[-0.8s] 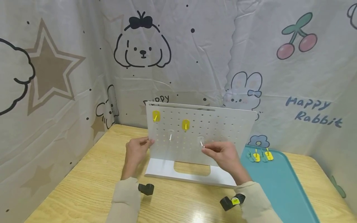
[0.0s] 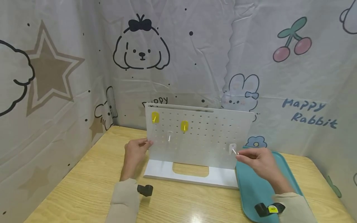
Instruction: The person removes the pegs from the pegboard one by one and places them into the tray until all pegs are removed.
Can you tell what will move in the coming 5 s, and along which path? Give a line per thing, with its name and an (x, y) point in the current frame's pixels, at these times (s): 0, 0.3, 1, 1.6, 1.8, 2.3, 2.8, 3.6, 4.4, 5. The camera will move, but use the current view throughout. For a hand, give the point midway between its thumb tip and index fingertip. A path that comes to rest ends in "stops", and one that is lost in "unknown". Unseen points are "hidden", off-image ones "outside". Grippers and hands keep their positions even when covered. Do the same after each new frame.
white peg hook: (233, 149) (243, 151) (248, 156) (244, 158) (244, 158) hidden hidden hidden hidden hidden
right hand: (234, 154) (244, 156) (248, 158) (245, 159) (245, 157) (245, 151) (243, 147) (224, 142) (201, 136) (186, 133)

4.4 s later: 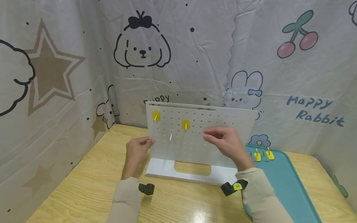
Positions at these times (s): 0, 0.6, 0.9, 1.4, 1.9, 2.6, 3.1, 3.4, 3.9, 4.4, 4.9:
yellow peg hook: (186, 125) (186, 125) (186, 125) (186, 124) (188, 123) (205, 131) (221, 138) (232, 143) (247, 149) (250, 154) (248, 160)
right hand: (202, 135) (188, 132) (184, 131) (184, 131) (186, 129) (206, 138) (222, 144) (232, 148) (247, 153) (249, 155) (247, 159)

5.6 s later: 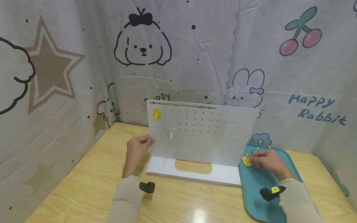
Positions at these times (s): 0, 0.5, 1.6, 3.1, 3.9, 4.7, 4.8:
right hand: (247, 157) (250, 152) (230, 146) (182, 142) (169, 140) stops

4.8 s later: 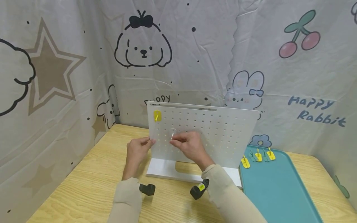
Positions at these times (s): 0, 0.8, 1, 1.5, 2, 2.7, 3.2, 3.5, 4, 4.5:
white peg hook: (173, 133) (191, 139) (199, 143) (217, 144) (240, 149) (258, 158) (256, 163) (256, 164) (253, 162) (253, 162)
right hand: (170, 141) (190, 146) (199, 149) (217, 151) (240, 155) (255, 160) (255, 163) (254, 162) (255, 157) (250, 153)

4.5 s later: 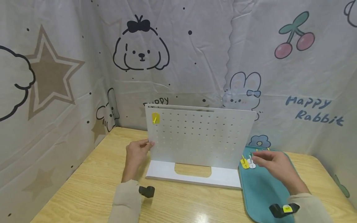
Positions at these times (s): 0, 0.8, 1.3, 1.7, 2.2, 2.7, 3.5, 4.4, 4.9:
yellow peg hook: (156, 118) (156, 118) (156, 118) (156, 118) (156, 118) (156, 118) (156, 117) (173, 125) (192, 132)
right hand: (248, 154) (228, 146) (205, 143) (187, 138) (169, 133) (156, 126) (153, 123) (171, 132) (191, 139)

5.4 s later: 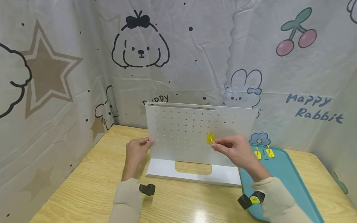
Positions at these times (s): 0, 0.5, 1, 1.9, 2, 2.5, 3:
yellow peg hook: (210, 138) (230, 144) (247, 146) (260, 154) (260, 155) (259, 160) (259, 163)
right hand: (210, 145) (229, 150) (246, 150) (259, 155) (260, 156) stops

